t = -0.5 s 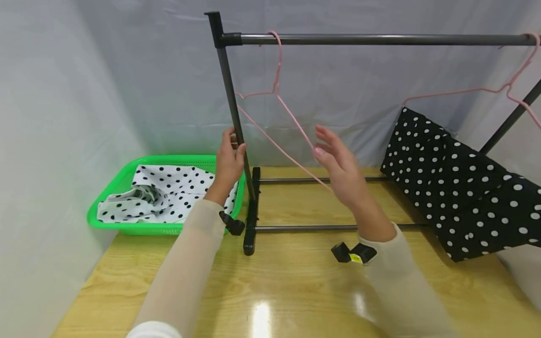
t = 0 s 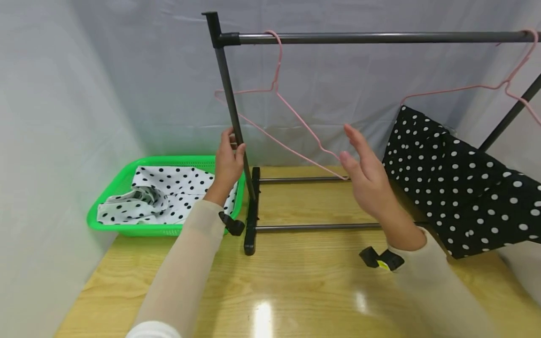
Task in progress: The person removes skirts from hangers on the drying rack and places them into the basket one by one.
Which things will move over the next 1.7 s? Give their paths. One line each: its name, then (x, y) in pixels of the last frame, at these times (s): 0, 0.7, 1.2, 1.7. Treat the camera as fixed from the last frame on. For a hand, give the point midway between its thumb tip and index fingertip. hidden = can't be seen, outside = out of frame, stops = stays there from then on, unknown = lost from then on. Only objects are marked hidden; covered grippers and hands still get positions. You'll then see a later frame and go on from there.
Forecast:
right hand: (333, 140) (366, 143) (406, 129) unknown

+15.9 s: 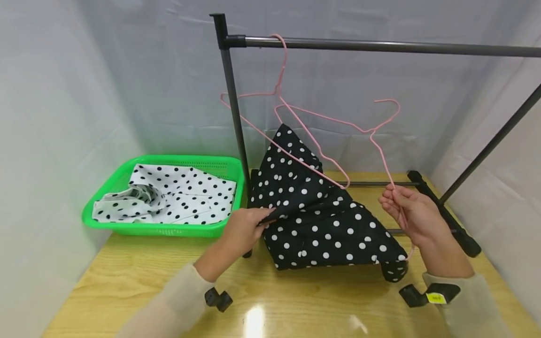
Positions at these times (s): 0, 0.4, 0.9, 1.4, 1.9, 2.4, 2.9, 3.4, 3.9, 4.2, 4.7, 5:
black skirt with white polka dots: (314, 212) (316, 214) (317, 215) (319, 220) (312, 215) (308, 207) (304, 199) (304, 197) (310, 205) (309, 205) (306, 202) hidden
left hand: (268, 215) (271, 224) (278, 234) (274, 236) (258, 225) (247, 217) (237, 209) (231, 207) (240, 225) (238, 225) (228, 217) unknown
right hand: (376, 189) (376, 187) (375, 183) (375, 182) (377, 185) (379, 186) (386, 189) (390, 191) (386, 186) (382, 183) (381, 180) unknown

